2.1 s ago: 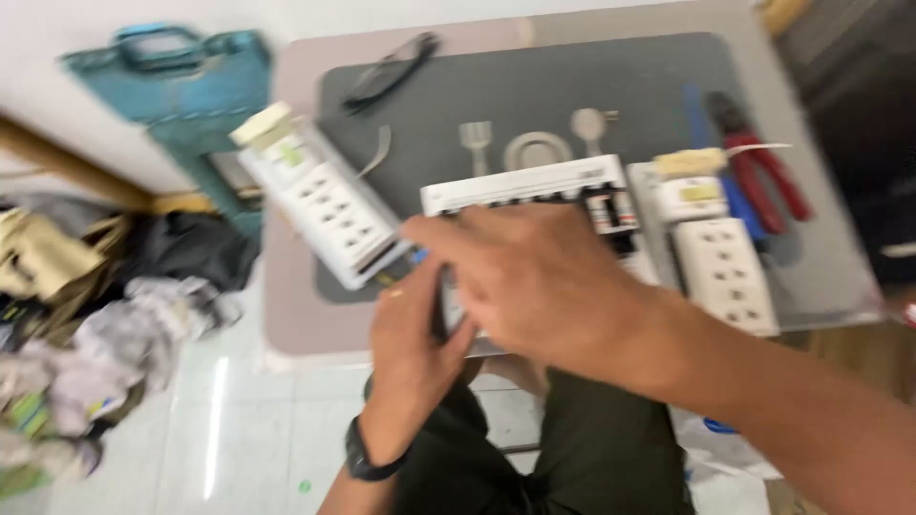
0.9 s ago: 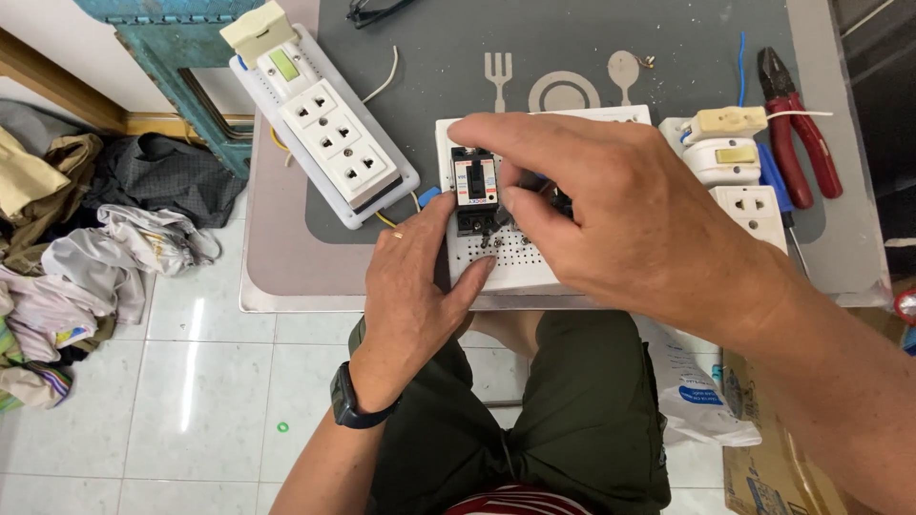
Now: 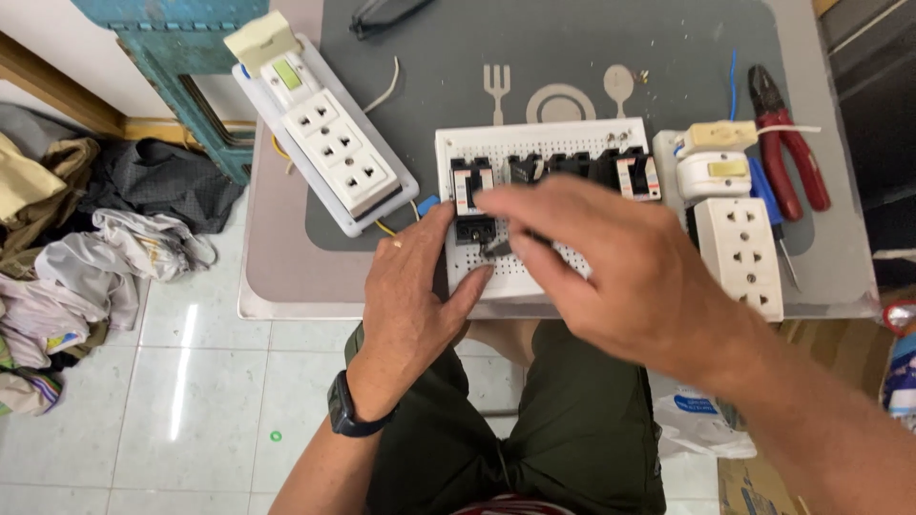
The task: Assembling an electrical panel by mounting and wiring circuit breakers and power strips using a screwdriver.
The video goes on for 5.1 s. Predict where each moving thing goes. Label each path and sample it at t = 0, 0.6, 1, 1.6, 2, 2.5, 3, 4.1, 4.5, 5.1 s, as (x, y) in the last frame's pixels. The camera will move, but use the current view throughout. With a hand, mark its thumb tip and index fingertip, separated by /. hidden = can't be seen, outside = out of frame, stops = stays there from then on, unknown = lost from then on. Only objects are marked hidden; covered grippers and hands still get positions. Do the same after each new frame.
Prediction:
black and blue screwdriver: (527, 237) (566, 255) (569, 257) (577, 245) (552, 222) (531, 219) (544, 198) (527, 219) (511, 217) (502, 210)
left hand: (488, 270)/(449, 208) (483, 268)/(452, 241) (484, 262)/(468, 250) (486, 274)/(469, 249) (485, 275)/(468, 250) (485, 274)/(468, 250) (484, 274)/(466, 252) (473, 268)/(451, 228) stops
right hand: (516, 239)/(483, 205) (562, 258)/(560, 238) (572, 257)/(581, 233) (581, 237)/(591, 215) (547, 221)/(554, 189) (514, 212)/(486, 188) (537, 185)/(531, 133) (522, 212)/(502, 165) (512, 207)/(468, 169) (499, 204)/(473, 163)

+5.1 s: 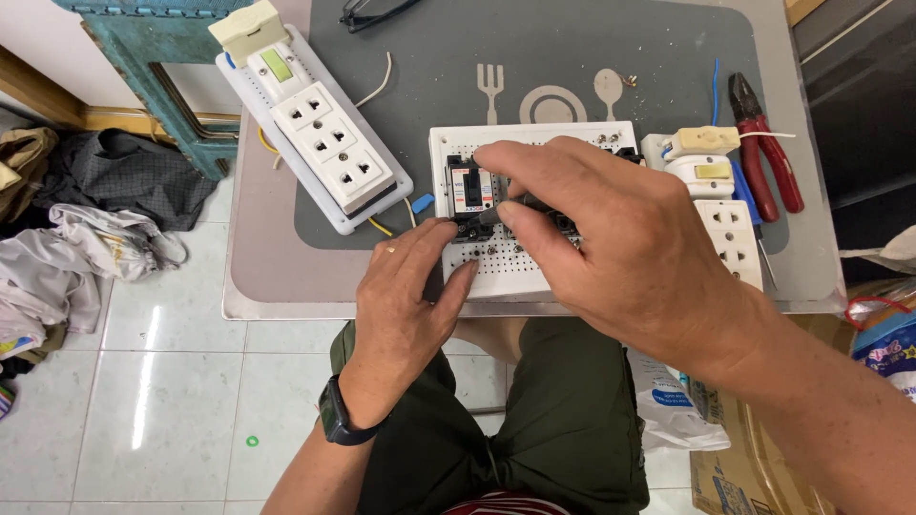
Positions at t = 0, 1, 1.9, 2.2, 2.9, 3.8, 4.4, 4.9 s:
black and blue screwdriver: (515, 206) (500, 209) (515, 218) (506, 212) (484, 199) (470, 188) (481, 204) (486, 188)
left hand: (470, 261)/(455, 228) (468, 259)/(453, 227) (466, 256)/(450, 226) (467, 257)/(451, 227) (466, 256)/(450, 226) (472, 266)/(448, 246) (475, 267)/(447, 259) (471, 282)/(453, 267)
right hand: (511, 200)/(488, 158) (506, 197)/(477, 168) (530, 218)/(484, 194) (543, 233)/(499, 225) (483, 194)/(448, 186) (451, 180)/(443, 166) (472, 189)/(423, 174) (455, 201)/(424, 152)

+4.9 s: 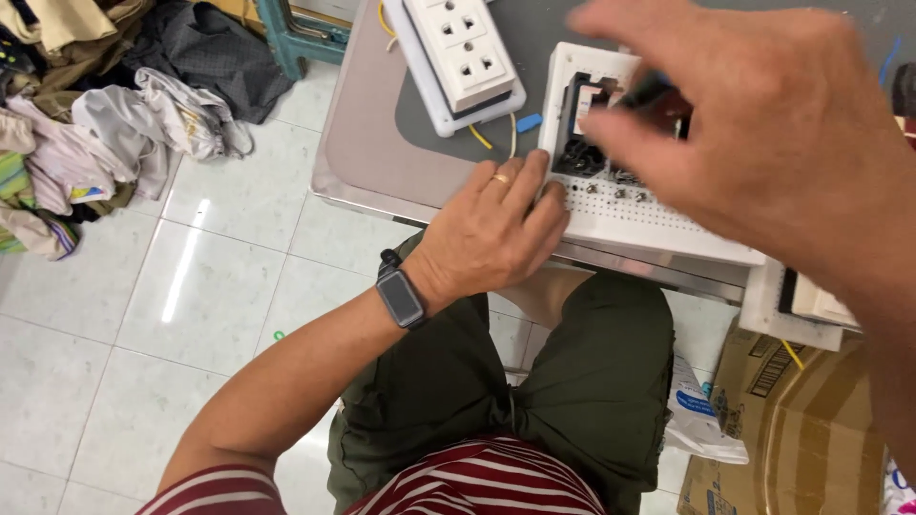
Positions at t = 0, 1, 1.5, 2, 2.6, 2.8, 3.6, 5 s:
black and blue screwdriver: (637, 97) (628, 105) (641, 101) (645, 79) (642, 75) (667, 84) (635, 79) (637, 93)
right hand: (593, 108)/(582, 39) (588, 95)/(570, 59) (630, 64)/(632, 90) (613, 85)/(646, 91) (593, 71)/(618, 45) (630, 70)/(615, 28) (637, 73)/(589, 24) (612, 87)/(562, 43)

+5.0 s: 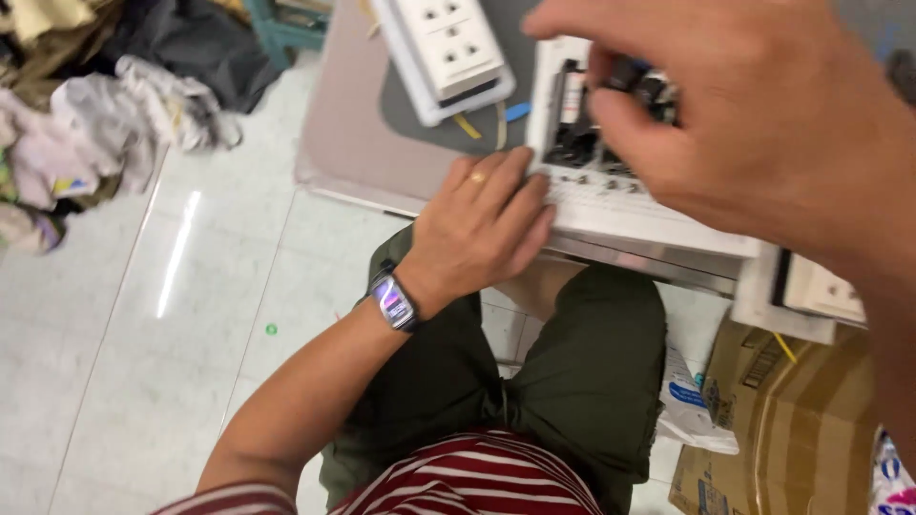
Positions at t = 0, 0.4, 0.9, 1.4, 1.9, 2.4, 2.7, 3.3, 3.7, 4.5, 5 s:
left hand: (554, 208)/(541, 180) (557, 203)/(542, 178) (558, 200)/(545, 177) (553, 212)/(535, 199) (558, 204)/(544, 192) (563, 198)/(552, 178) (561, 198)/(553, 178) (560, 197)/(551, 180) (564, 197)/(555, 179) stops
right hand: (600, 72)/(549, 25) (600, 69)/(551, 32) (614, 60)/(585, 17) (569, 88)/(554, 12) (574, 75)/(572, 17) (629, 69)/(572, 29) (628, 82)/(565, 46) (614, 82)/(554, 27) (604, 73)/(578, 34) (585, 78)/(566, 13) (619, 72)/(565, 13)

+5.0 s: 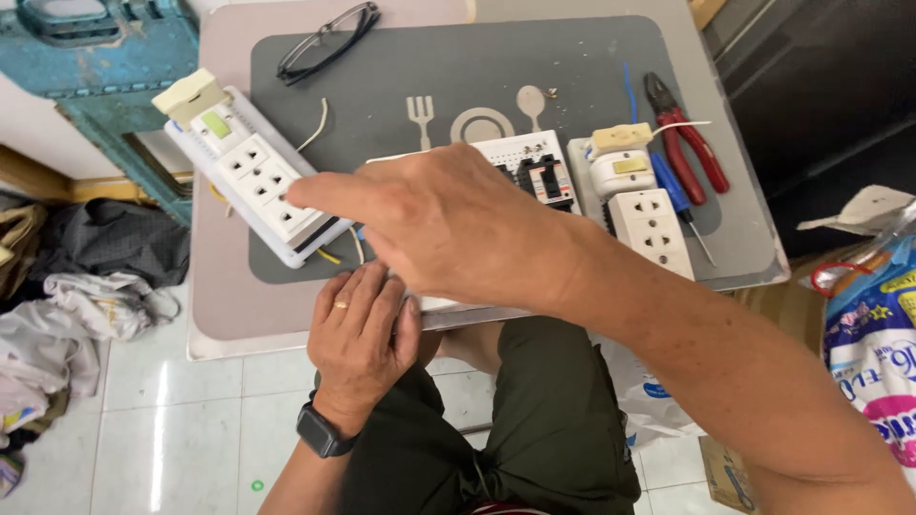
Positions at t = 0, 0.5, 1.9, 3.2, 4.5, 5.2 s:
right hand: (377, 211)/(308, 196) (364, 217)/(329, 199) (360, 209)/(323, 198) (352, 215)/(275, 193) (372, 221)/(318, 238) (380, 217)/(326, 222)

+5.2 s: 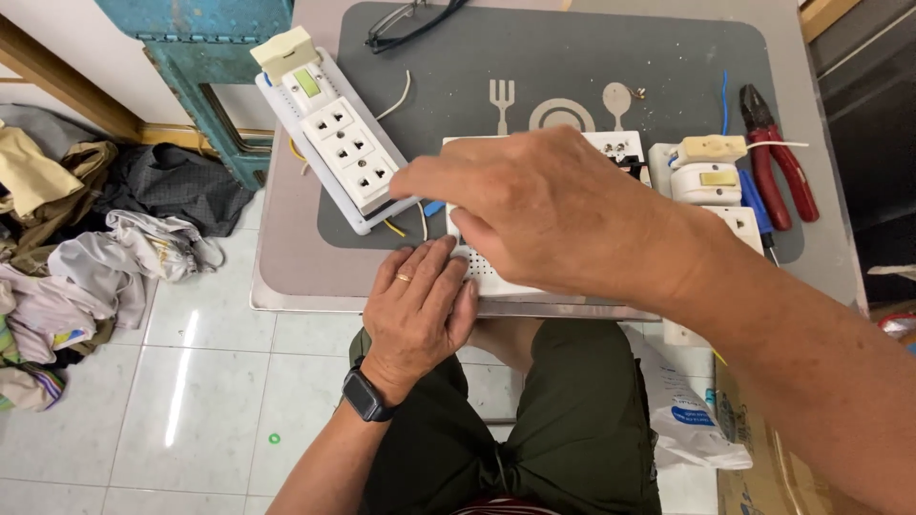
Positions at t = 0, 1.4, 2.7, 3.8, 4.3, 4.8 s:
left hand: (471, 278)/(462, 265) (471, 280)/(463, 265) (473, 288)/(467, 269) (659, 357)/(669, 342) (373, 134)/(282, 88) (349, 149)/(304, 108)
right hand: (471, 194)/(419, 191) (464, 186)/(395, 171) (441, 182)/(415, 161) (477, 187)/(418, 155) (452, 203)/(410, 198) (493, 171)/(478, 158)

